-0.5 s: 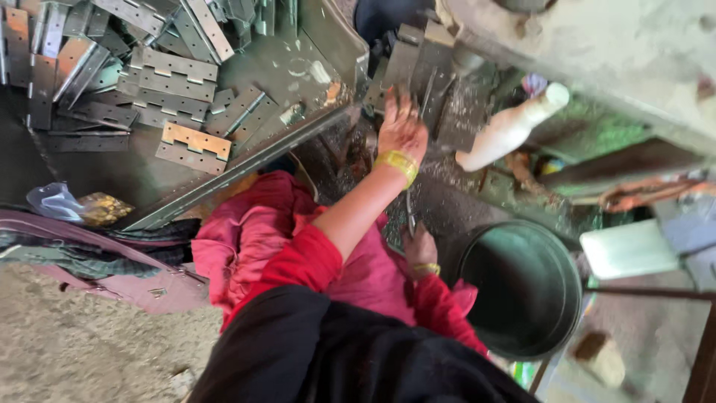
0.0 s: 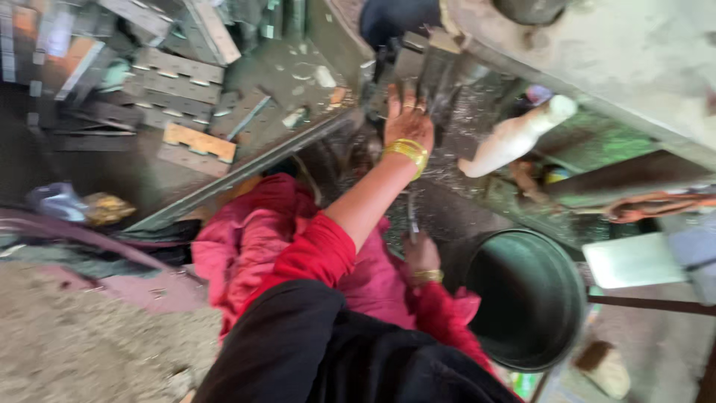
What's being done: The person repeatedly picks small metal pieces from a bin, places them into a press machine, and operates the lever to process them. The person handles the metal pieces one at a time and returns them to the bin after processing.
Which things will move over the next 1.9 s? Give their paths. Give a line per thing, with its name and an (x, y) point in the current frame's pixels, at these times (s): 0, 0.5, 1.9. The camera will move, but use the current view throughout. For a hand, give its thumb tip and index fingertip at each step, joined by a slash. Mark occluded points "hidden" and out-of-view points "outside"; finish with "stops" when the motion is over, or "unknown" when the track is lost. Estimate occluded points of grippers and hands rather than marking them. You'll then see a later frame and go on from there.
left hand: (412, 123)/(428, 95) (423, 112)/(424, 95) (419, 143)/(415, 137)
right hand: (405, 233)/(416, 237) (400, 236)/(412, 238) (416, 228)/(427, 224)

